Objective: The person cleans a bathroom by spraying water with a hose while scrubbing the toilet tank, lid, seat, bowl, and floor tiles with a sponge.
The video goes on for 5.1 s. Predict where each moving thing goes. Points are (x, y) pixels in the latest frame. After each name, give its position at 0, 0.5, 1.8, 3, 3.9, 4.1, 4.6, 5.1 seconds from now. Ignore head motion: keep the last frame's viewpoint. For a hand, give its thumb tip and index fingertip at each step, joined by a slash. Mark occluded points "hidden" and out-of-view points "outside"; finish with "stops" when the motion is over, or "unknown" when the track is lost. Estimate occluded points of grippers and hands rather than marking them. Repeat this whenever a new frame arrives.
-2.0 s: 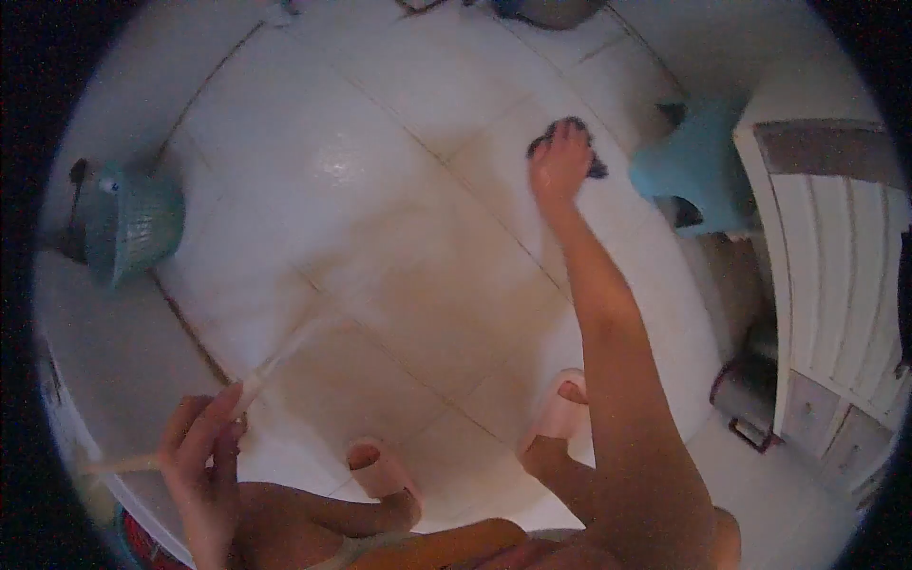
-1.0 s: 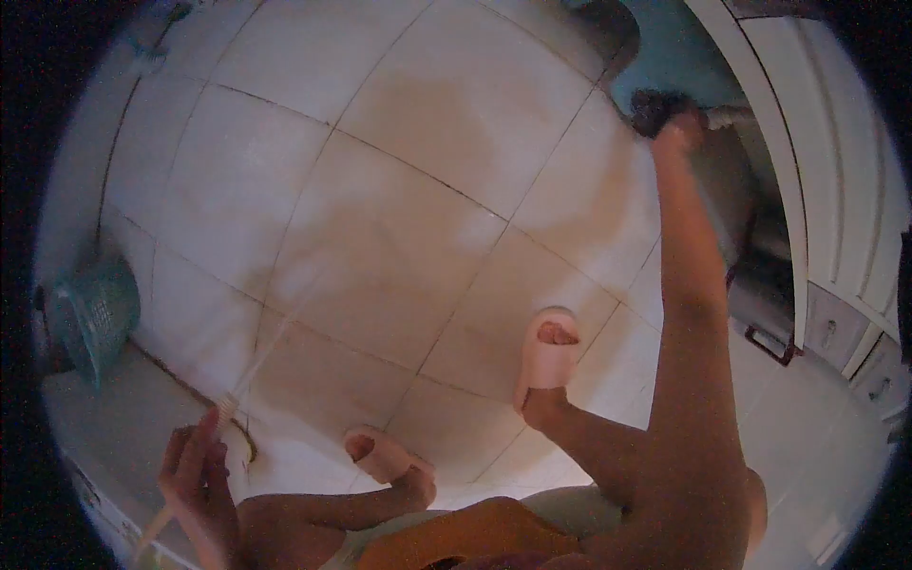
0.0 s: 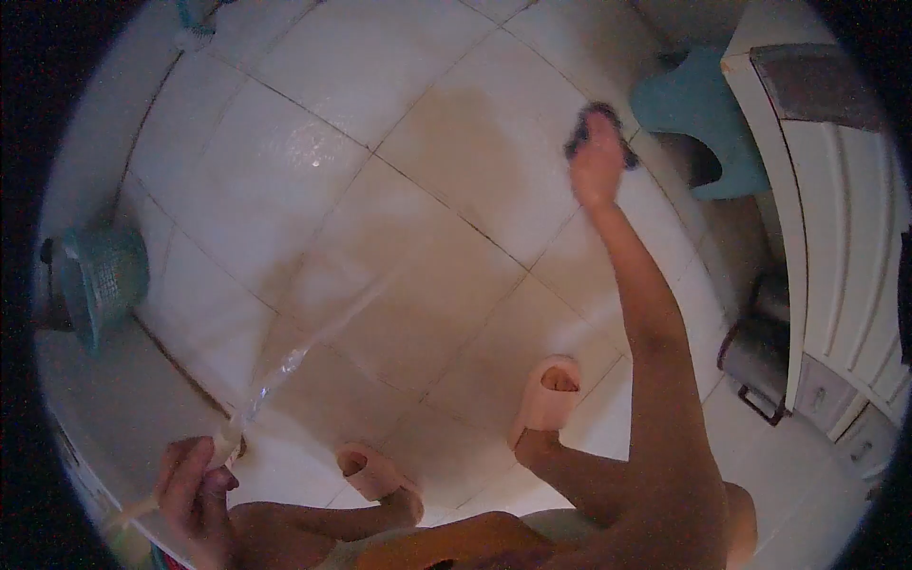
dark scouring sponge: (600, 134) (579, 101) (453, 76) (428, 170) (564, 273) (531, 294) (648, 211) (618, 159)
beige water hose: (154, 500) (140, 513) outside (207, 422) (257, 448) (285, 472) (252, 422) (252, 414)
left hand: (210, 471)/(201, 440) (207, 460)/(187, 420) (257, 563)/(229, 539) (288, 414)/(279, 368) (328, 407)/(339, 390) (336, 422)/(346, 405) (296, 365)/(288, 339) (291, 365)/(285, 338)
right hand: (595, 139)/(604, 116) (548, 109)/(562, 84) (437, 109)/(422, 82) (411, 188)/(414, 168) (543, 280)/(558, 254) (517, 313)/(510, 290) (626, 199)/(640, 193) (598, 162)/(606, 154)

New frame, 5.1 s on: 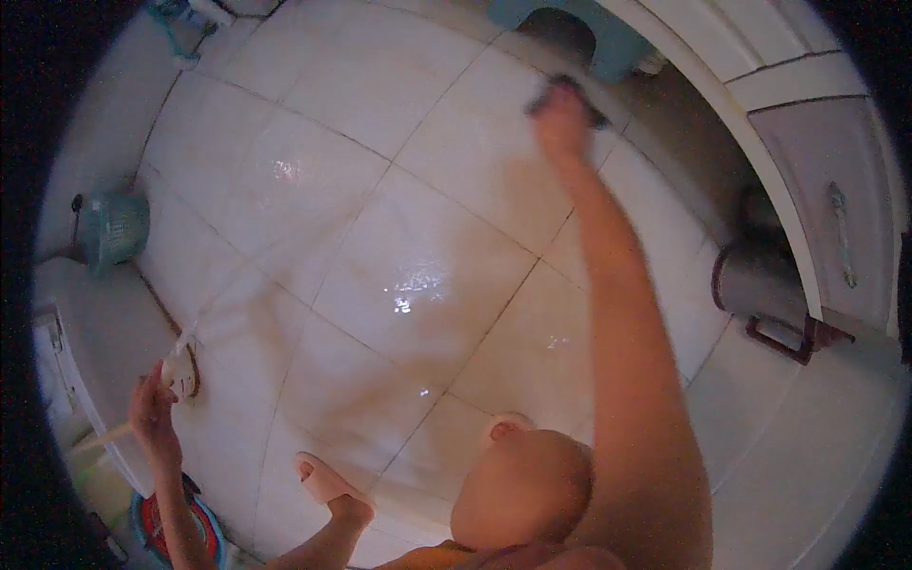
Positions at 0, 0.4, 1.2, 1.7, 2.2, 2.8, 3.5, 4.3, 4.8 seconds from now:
dark scouring sponge: (567, 103) (550, 111) (480, 120) (617, 332) (524, 352) (635, 188) (690, 224) (678, 351) (632, 449)
beige water hose: (121, 430) (125, 431) (139, 440) (160, 451) (168, 482) (170, 482) (159, 483) (180, 492) (190, 519)
left hand: (161, 394)/(154, 367) (154, 401)/(144, 374) (169, 387)/(162, 370) (200, 422)/(190, 403) (216, 451)/(207, 429) (203, 441)/(189, 415) (201, 450)/(191, 428) (214, 464)/(206, 443) (233, 487)/(230, 471)
right hand: (539, 113)/(550, 102) (531, 118)/(535, 110) (475, 129)/(477, 108) (598, 336)/(615, 306) (514, 375)/(511, 346) (621, 188)/(626, 174) (669, 238)/(687, 216) (662, 360)/(677, 339) (619, 438)/(644, 428)

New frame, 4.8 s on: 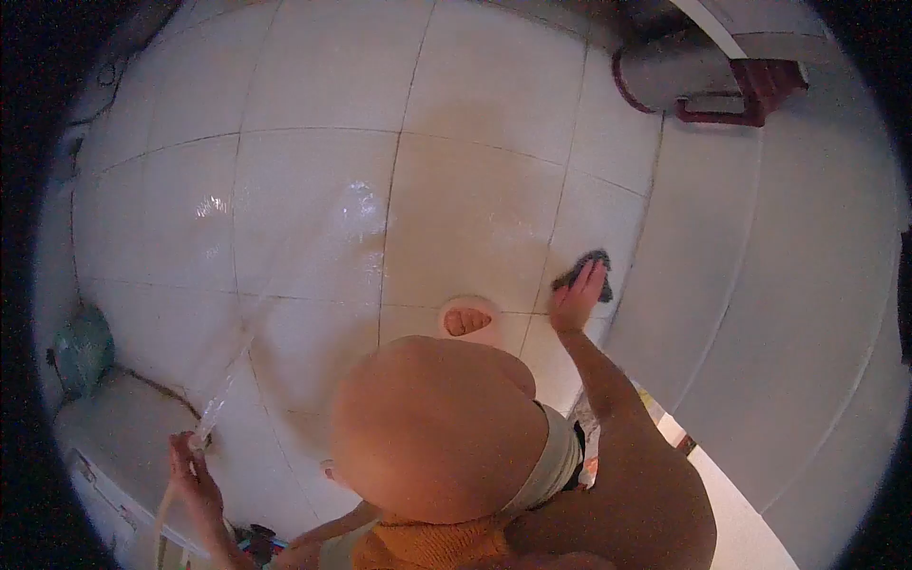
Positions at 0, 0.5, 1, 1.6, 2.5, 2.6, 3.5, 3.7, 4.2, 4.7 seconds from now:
dark scouring sponge: (586, 276) (496, 184) (236, 294) (226, 351) (413, 311) (457, 342) (419, 361) (504, 218) (523, 367) (568, 387)
beige water hose: (168, 497) (185, 536) (208, 567) (227, 531) (241, 548) (243, 562) (310, 453) (307, 453) (341, 446) (331, 446)
left hand: (193, 452)/(185, 436) (208, 495)/(195, 483) (252, 554)/(231, 542) (250, 561)/(235, 548) (321, 540)/(310, 529) (344, 516)/(331, 506) (311, 456)/(314, 451) (309, 459)/(312, 451) (341, 453)/(343, 445) (333, 452)/(336, 444)
right hand: (564, 269)/(588, 248) (463, 199)/(470, 167) (248, 312)/(221, 295) (237, 371)/(222, 355) (388, 325)/(389, 299) (426, 339)/(440, 316) (398, 378)/(398, 355) (470, 234)/(492, 208) (503, 372)/(516, 350) (549, 389)/(564, 371)

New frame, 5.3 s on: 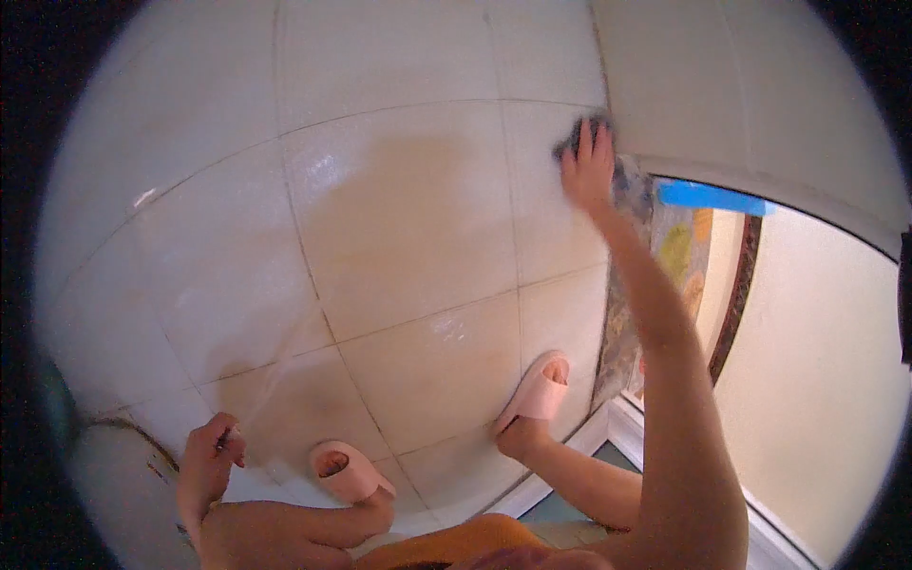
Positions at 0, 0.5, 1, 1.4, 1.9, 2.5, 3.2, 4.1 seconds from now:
dark scouring sponge: (587, 145) (589, 242) (503, 310) (458, 341) (485, 340) (582, 262) (569, 359) (537, 397)
beige water hose: (231, 435) hidden hidden hidden (296, 431) (316, 482) (317, 466) (322, 454)
left hand: (235, 441)/(233, 430) (303, 424)/(300, 422) (297, 420)/(292, 417) (306, 411)/(304, 411) (313, 427)/(312, 427) (337, 458)/(335, 455) (328, 460)/(330, 453) (316, 472)/(314, 464)
right hand: (558, 151)/(581, 119) (557, 242)/(588, 222) (465, 322)/(498, 293) (432, 339)/(456, 306) (461, 330)/(493, 302) (560, 251)/(593, 244) (553, 351)/(584, 348) (514, 390)/(545, 382)

